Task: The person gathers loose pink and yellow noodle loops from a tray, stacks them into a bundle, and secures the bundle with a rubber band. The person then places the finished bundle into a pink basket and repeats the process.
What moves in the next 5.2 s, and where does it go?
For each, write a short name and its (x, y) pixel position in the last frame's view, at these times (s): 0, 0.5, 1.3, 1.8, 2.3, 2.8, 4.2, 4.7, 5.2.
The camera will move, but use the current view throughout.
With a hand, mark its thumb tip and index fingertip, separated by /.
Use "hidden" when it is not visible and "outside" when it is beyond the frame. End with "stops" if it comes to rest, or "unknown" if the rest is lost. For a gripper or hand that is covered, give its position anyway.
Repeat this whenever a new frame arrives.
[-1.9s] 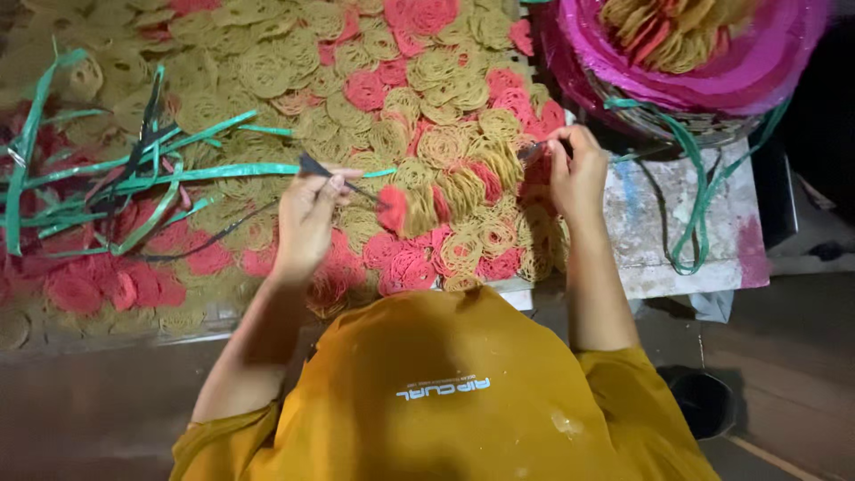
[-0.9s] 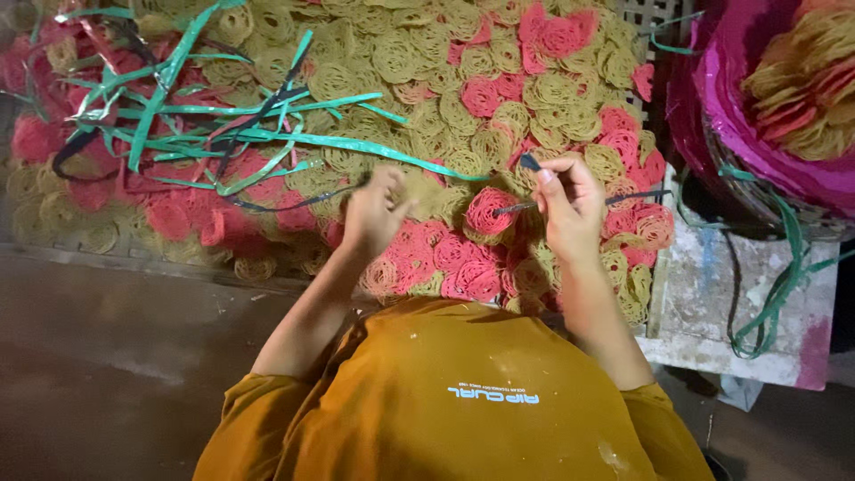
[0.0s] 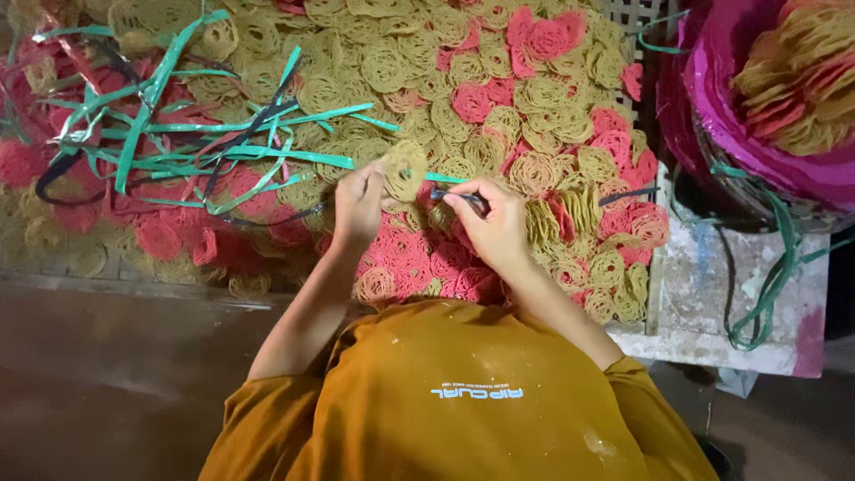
bundle of noodle loops on a black string: (532, 218) (537, 218) (547, 229) (555, 230) (559, 225) (556, 224) (572, 226) stops
yellow noodle loop: (403, 170) (441, 189) (476, 202) hidden hidden hidden hidden hidden hidden
yellow noodle loop: hidden hidden hidden hidden hidden hidden hidden (411, 176) (447, 195)
left hand: (381, 166)/(396, 167) (416, 187)/(434, 171) (447, 207)/(473, 200) (466, 202)/(485, 197) (382, 188)/(395, 143) (387, 177)/(389, 131) (484, 203)/(499, 186) (400, 178)/(409, 165) (436, 188)/(445, 176)
right hand: (450, 198)/(456, 194) (457, 195)/(464, 194) (514, 193)/(505, 170) (502, 219)/(488, 192) (521, 208)/(508, 205) (485, 211)/(480, 206) (501, 215)/(494, 205) (496, 196)/(492, 190) (472, 203)/(478, 200)

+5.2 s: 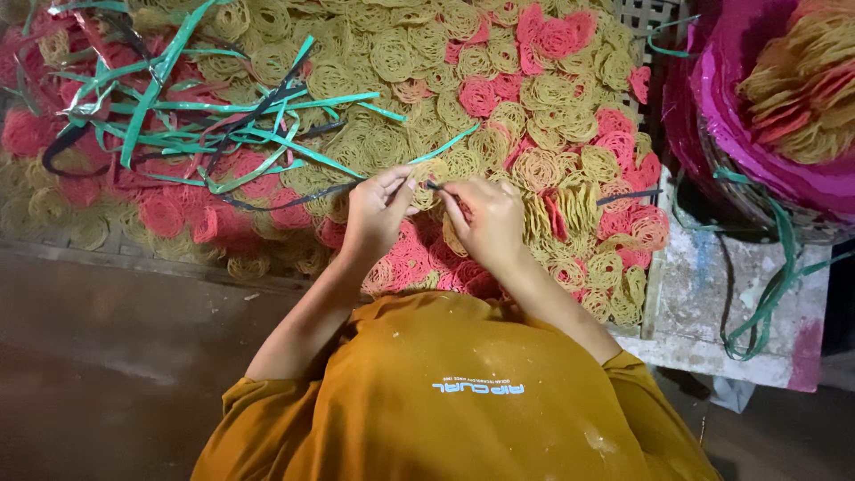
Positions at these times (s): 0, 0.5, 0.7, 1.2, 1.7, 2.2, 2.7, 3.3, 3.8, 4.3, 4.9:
yellow noodle loop: (423, 188) (430, 184) (436, 188) (450, 210) hidden hidden hidden hidden hidden hidden hidden
yellow noodle loop: hidden hidden hidden hidden hidden (420, 189) (434, 188) (444, 209) hidden hidden hidden
left hand: (414, 181)/(423, 171) (423, 183)/(432, 167) (416, 193)/(434, 174) (436, 203)/(449, 196) (401, 184)/(415, 170) (401, 184)/(413, 172) (416, 198)/(425, 177) (424, 190)/(434, 186) (447, 175)/(459, 154) (447, 146)/(447, 133) (445, 138)/(452, 98)
right hand: (442, 195)/(447, 192) (444, 199)/(444, 189) (443, 192)/(450, 192) (459, 202)/(454, 176) (471, 192)/(463, 182) (441, 193)/(442, 185) (445, 192)/(451, 189) (453, 202)/(451, 188) (475, 188)/(470, 191) (508, 182)/(505, 179) (506, 168)/(507, 165)

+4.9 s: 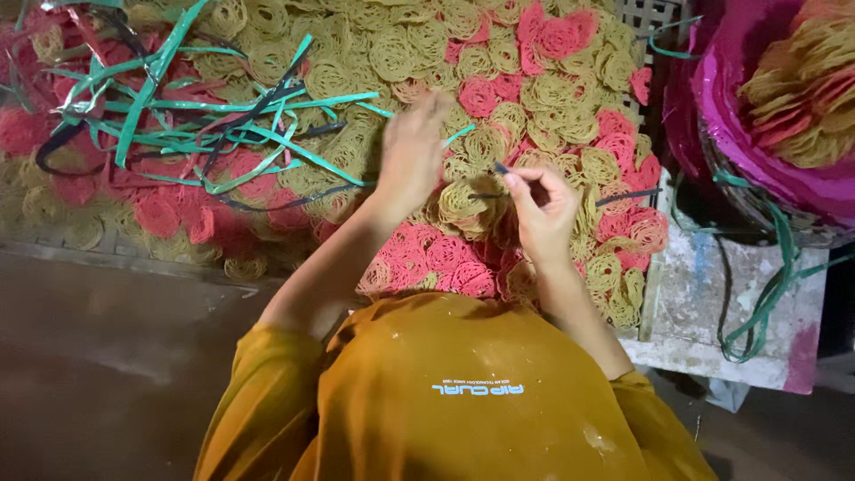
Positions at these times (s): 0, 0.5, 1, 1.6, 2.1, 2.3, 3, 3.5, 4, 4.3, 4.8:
bundle of noodle loops on a black string: (521, 210) (530, 217) (531, 221) (535, 223) (535, 220) (536, 219) (524, 213) stops
yellow noodle loop: hidden (456, 127) (441, 172) (451, 187) (460, 215) hidden hidden hidden hidden hidden hidden
yellow noodle loop: hidden hidden hidden hidden hidden hidden hidden (423, 182) (437, 183) (437, 192) hidden
left hand: (445, 145)/(452, 105) (463, 128)/(465, 115) (432, 180)/(442, 143) (435, 190)/(454, 170) (450, 201)/(469, 193) (453, 197)/(468, 188) (411, 204)/(401, 200) (410, 181)/(420, 154) (417, 201)/(434, 167) (429, 192)/(438, 170) (433, 164)/(446, 147)
right hand: (507, 177)/(508, 173) (512, 191)/(511, 189) (460, 180)/(464, 183) (457, 190)/(463, 191) (471, 196)/(469, 172) (464, 207)/(459, 183) (482, 185)/(479, 179) (443, 193)/(448, 189) (442, 206)/(446, 198) (438, 204)/(447, 198) (461, 189)/(450, 185)

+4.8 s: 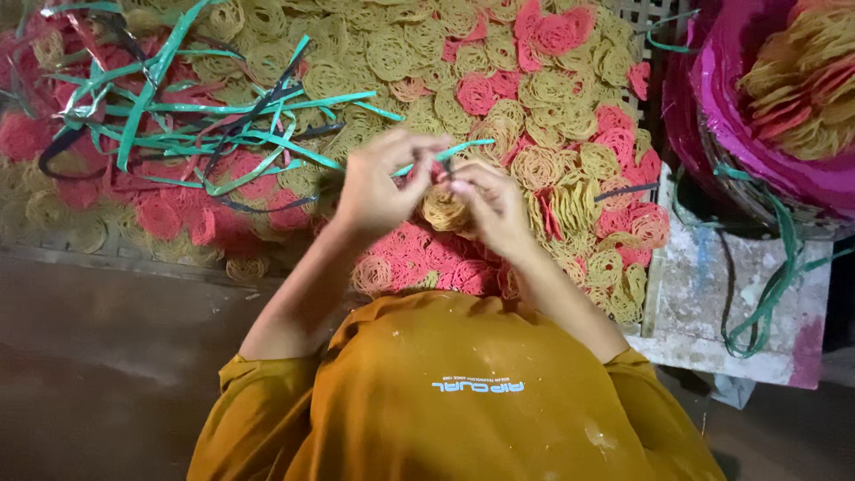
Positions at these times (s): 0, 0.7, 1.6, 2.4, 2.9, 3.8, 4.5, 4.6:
bundle of noodle loops on a black string: (521, 211) (522, 196) (525, 198) (527, 204) (529, 206) (519, 204) (508, 199) (508, 204)
yellow noodle loop: hidden (406, 137) (429, 160) (438, 170) (443, 176) hidden hidden hidden
left hand: (425, 159)/(438, 142) (382, 125)/(402, 119) (422, 158)/(428, 152) (431, 167)/(436, 157) (434, 175)/(445, 159) (411, 156)/(425, 146) (331, 176)/(336, 158) (339, 168)/(343, 148)
right hand: (455, 183)/(444, 179) (460, 170)/(456, 162) (446, 169)/(447, 163) (446, 172)/(448, 163) (453, 174)/(452, 172) (468, 176)/(451, 166) (437, 173)/(433, 164) (427, 175)/(422, 167)

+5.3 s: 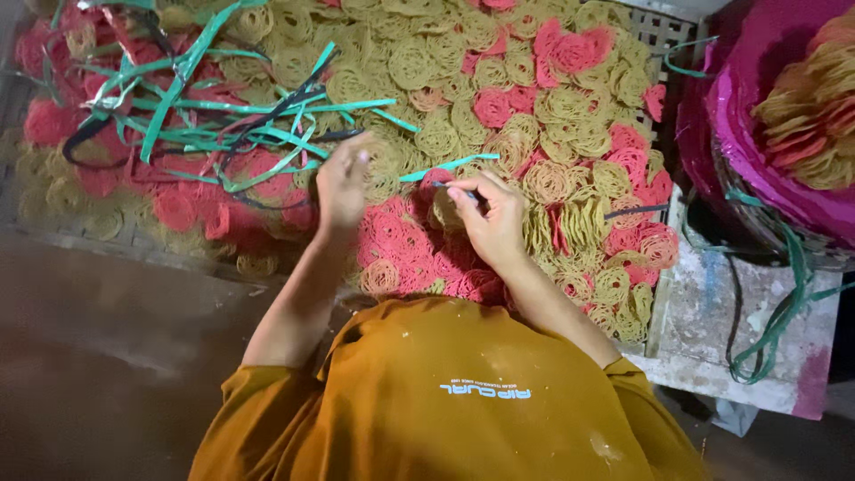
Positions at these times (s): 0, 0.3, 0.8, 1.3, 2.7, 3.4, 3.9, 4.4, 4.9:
bundle of noodle loops on a black string: (530, 224) (533, 223) (532, 225) (525, 218) stops
yellow noodle loop: (379, 167) (421, 178) (444, 191) (446, 201) hidden hidden hidden hidden hidden
pink noodle loop: hidden hidden hidden hidden (424, 171) (431, 178) (449, 193) hidden hidden
pink noodle loop: hidden hidden hidden hidden hidden hidden hidden (380, 197) (409, 178)
left hand: (362, 153)/(369, 135) (406, 164)/(423, 144) (428, 190)/(447, 157) (431, 180)/(444, 172) (412, 182)/(420, 160) (411, 176)/(412, 164) (422, 221)/(409, 179) (361, 200)/(370, 177) (390, 184)/(398, 152)
right hand: (455, 191)/(455, 187) (445, 191)/(448, 187) (452, 192)/(460, 190) (462, 185)/(465, 169) (432, 184)/(441, 187) (445, 186)/(442, 171) (468, 177)/(459, 173) (450, 189)/(445, 180) (429, 189)/(435, 188)

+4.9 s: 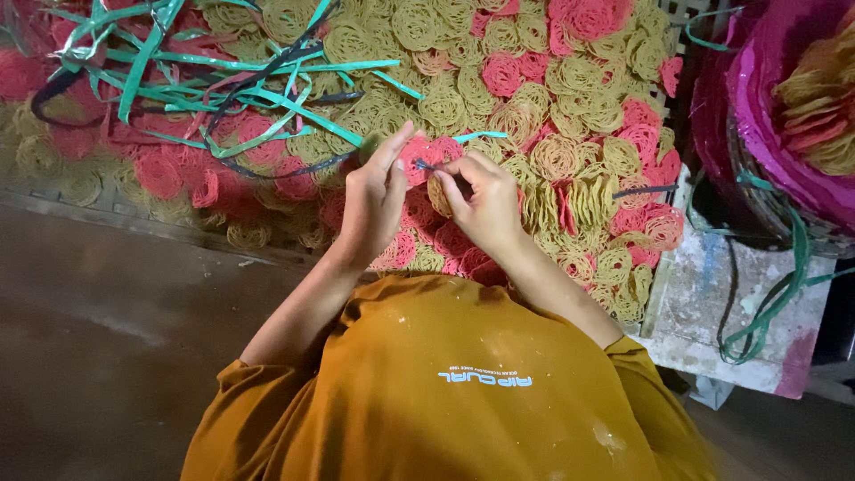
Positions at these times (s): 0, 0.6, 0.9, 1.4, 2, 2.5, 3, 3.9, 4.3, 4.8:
bundle of noodle loops on a black string: (534, 204) (535, 206) (535, 208) (535, 213) (531, 226) (636, 185) (620, 185) (569, 179) (559, 179) (550, 172)
pink noodle loop: (417, 160) (443, 156) (450, 160) hidden hidden hidden hidden hidden hidden hidden
left hand: (396, 166)/(405, 132) (423, 173)/(433, 135) (432, 162)/(440, 151) (445, 175)/(452, 166) (451, 204)/(464, 205) (772, 136)/(790, 142) (573, 103)/(569, 110) (465, 158)/(471, 151) (430, 20)/outside (417, 125)/(438, 104)
right hand: (439, 174)/(444, 173) (441, 177)/(445, 172) (445, 173)/(448, 168) (450, 186)/(447, 165) (648, 223)/(638, 210) (654, 210)/(655, 213) (690, 214)/(692, 214) (497, 166)/(491, 158) (503, 154)/(498, 154) (457, 142)/(461, 140)

